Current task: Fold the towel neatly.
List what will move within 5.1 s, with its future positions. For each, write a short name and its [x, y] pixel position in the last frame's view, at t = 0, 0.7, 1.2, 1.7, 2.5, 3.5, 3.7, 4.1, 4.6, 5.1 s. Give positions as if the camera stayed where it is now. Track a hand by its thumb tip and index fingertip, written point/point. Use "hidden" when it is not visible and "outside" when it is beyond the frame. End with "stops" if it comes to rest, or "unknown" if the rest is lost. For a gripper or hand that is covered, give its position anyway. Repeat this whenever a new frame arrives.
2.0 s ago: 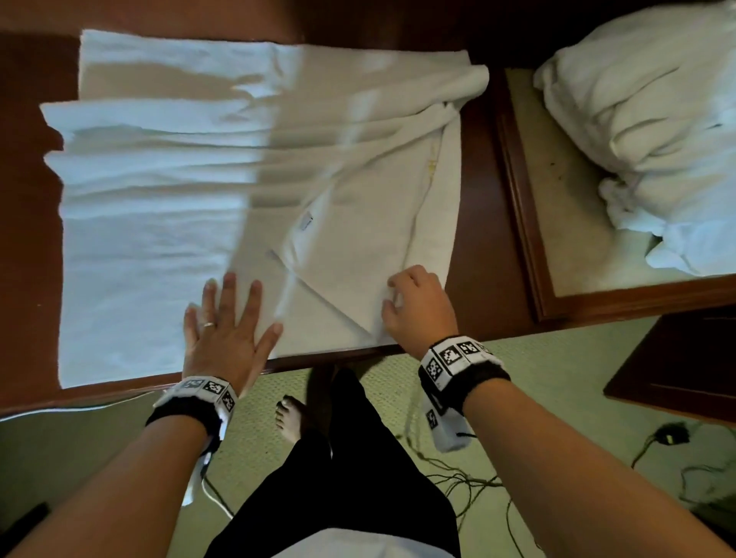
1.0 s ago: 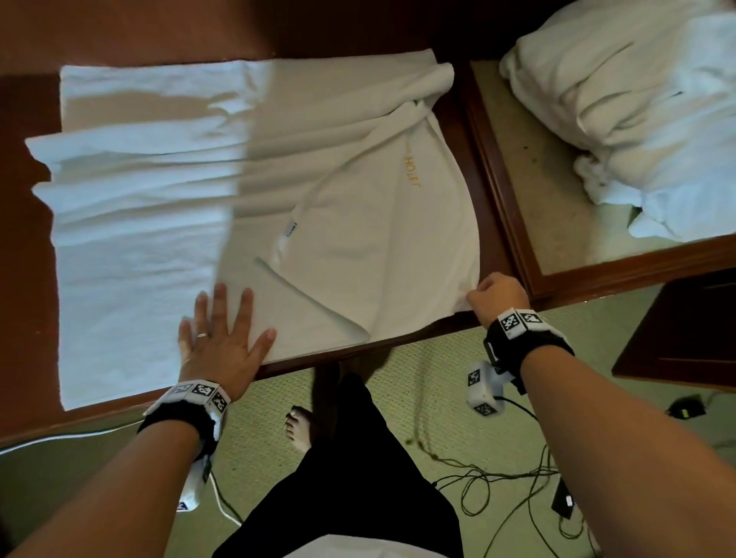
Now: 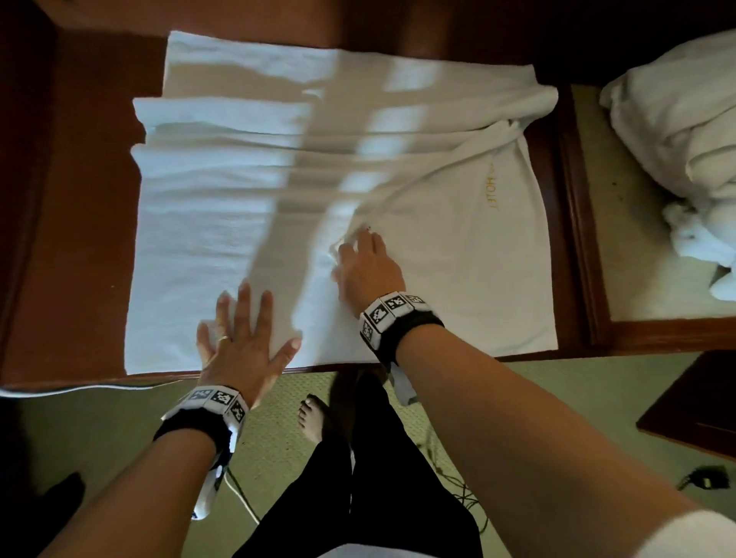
white hotel towel with gold lettering: [339, 207] [337, 219] [335, 218] [335, 219] [354, 221] [360, 201] [359, 200] [354, 203] [343, 204] [354, 201]
left hand: [298, 339]/[265, 293] [302, 344]/[267, 295] [296, 350]/[262, 300] [299, 349]/[263, 299] [197, 373]/[208, 369] [177, 186]/[191, 193] [187, 217]/[185, 185] [253, 284]/[225, 244] [313, 290]/[294, 248] [314, 284]/[308, 239]
right hand: [343, 272]/[344, 248] [559, 366]/[556, 366] [555, 324]/[551, 322] [551, 327]/[557, 313] [511, 351]/[500, 340] [523, 211]/[509, 210] [508, 212]/[505, 194] [447, 271]/[458, 235] [425, 269]/[430, 234] [404, 271]/[412, 233]

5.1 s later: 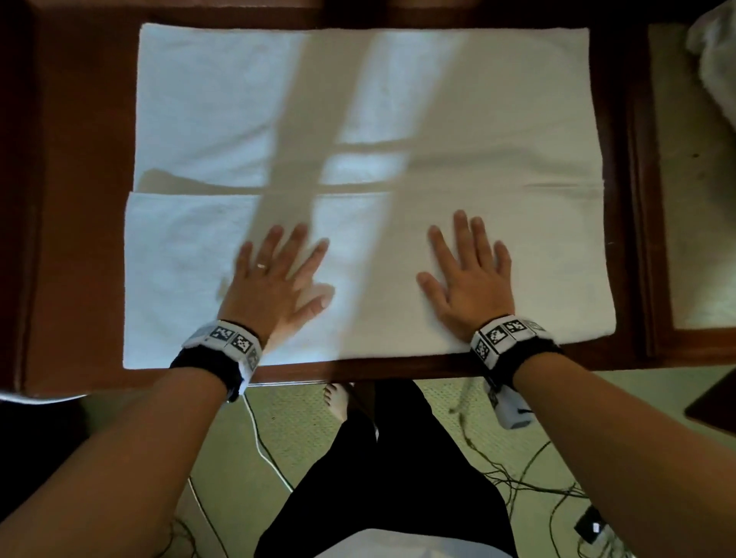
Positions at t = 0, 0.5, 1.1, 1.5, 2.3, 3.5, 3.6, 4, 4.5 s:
white hotel towel with gold lettering: [368, 196] [367, 211] [371, 238] [372, 238] [379, 252] [381, 269] [381, 272] [374, 270] [361, 277]
left hand: [324, 295]/[317, 242] [279, 288]/[259, 248] [261, 133]/[246, 115] [272, 104]/[263, 80] [235, 191]/[199, 206] [208, 373]/[211, 334] [227, 351]/[222, 312] [253, 312]/[228, 270] [361, 302]/[337, 256]
right hand: [426, 277]/[436, 231] [470, 289]/[482, 246] [509, 151]/[508, 144] [502, 87]/[509, 68] [573, 160]/[571, 157] [494, 352]/[485, 326] [480, 332]/[478, 314] [386, 327]/[383, 284] [445, 273]/[451, 229]

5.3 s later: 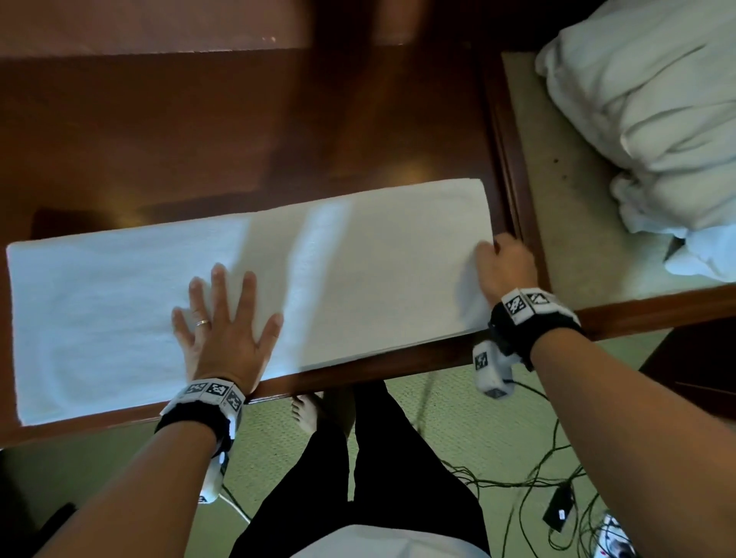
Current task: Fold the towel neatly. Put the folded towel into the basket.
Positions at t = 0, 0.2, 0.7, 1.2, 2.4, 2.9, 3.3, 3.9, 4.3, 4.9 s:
white hotel towel with gold lettering: [259, 299] [262, 298] [365, 230] [348, 261] [374, 231] [374, 231] [376, 233] [378, 231] [369, 257] outside
left hand: [274, 314]/[247, 276] [276, 313]/[248, 273] [239, 334]/[226, 299] [228, 342]/[223, 313] [296, 350]/[300, 326] [356, 293]/[349, 246] [301, 213]/[281, 169] [330, 223]/[292, 211] [332, 265]/[308, 262] outside/[677, 169]
right hand: [487, 246]/[490, 247] [468, 264]/[489, 263] [544, 91]/[561, 77] [348, 359]/[332, 335] [436, 341]/[429, 320] [384, 276]/[386, 246] [429, 227]/[445, 194] [440, 212]/[458, 215] [409, 272]/[438, 275] outside

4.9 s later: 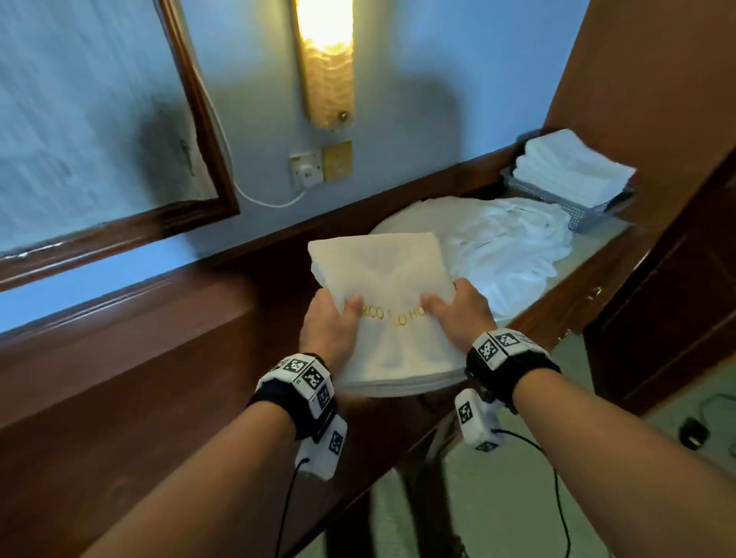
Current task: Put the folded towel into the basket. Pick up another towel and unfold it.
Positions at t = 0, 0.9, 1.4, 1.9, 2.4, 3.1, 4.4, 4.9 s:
white hotel towel with gold lettering: [388, 311] outside [733, 108] [676, 92] [632, 99] [652, 86] [620, 118] [620, 118]
white hotel towel with gold lettering: hidden hidden hidden hidden hidden hidden [530, 207] [509, 213]
left hand: [357, 293]/[345, 299] [663, 168]/[645, 178] [667, 134]/[643, 149] [638, 133]/[627, 139] [601, 161]/[595, 167] [593, 142]/[569, 140] [502, 178]/[492, 185] [499, 219]/[478, 221]
right hand: [423, 292]/[443, 293] [733, 190]/outside [715, 150]/[724, 160] [666, 121]/[673, 124] [608, 151]/[610, 158] [618, 148]/[620, 145] [572, 182]/[584, 183] [507, 199]/[510, 204]

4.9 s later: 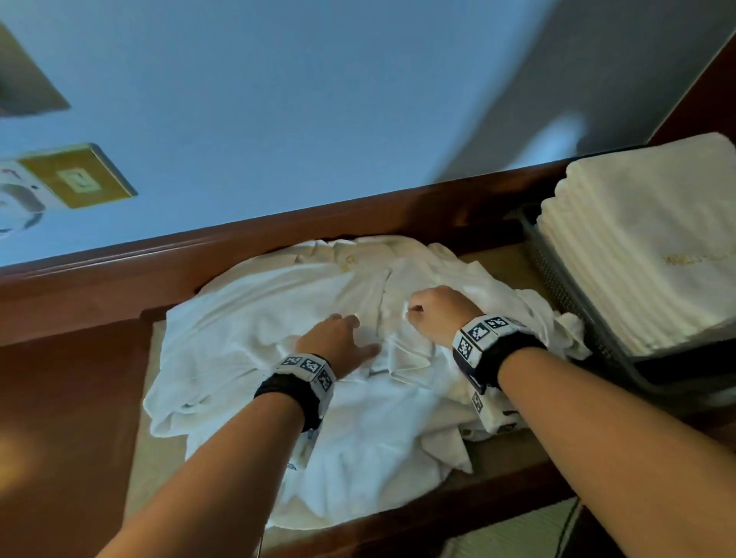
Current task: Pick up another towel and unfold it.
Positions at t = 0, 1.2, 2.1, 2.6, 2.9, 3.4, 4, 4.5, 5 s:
white hotel towel with gold lettering: [397, 345] outside outside outside outside hidden outside hidden outside
left hand: [378, 346]/[358, 327] outside outside outside outside unknown
right hand: [417, 311]/[417, 321] outside outside outside outside unknown

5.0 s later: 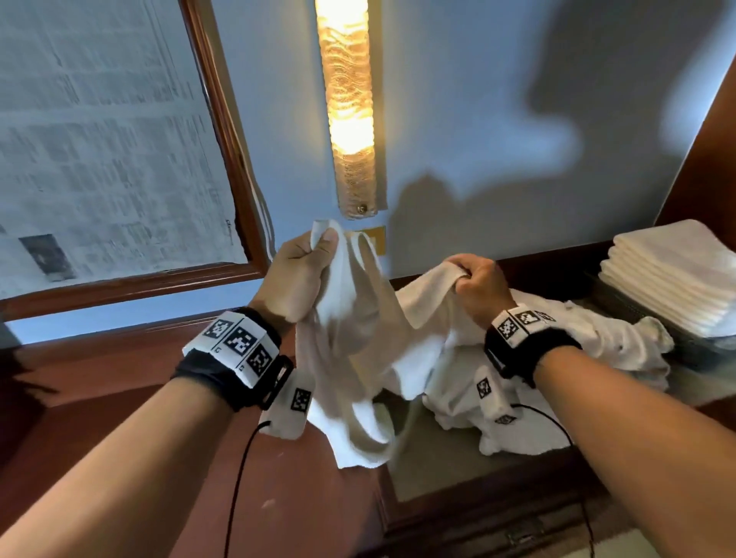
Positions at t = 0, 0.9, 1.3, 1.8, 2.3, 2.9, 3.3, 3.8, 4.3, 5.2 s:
white hotel towel with gold lettering: [370, 345] outside outside outside outside outside outside outside outside [55, 549]
left hand: [330, 235]/[333, 271] outside outside outside outside outside outside unknown
right hand: [459, 284]/[438, 273] [225, 410]/[205, 418] outside [60, 500]/[59, 508] [81, 551]/outside [182, 402]/[171, 410] outside unknown

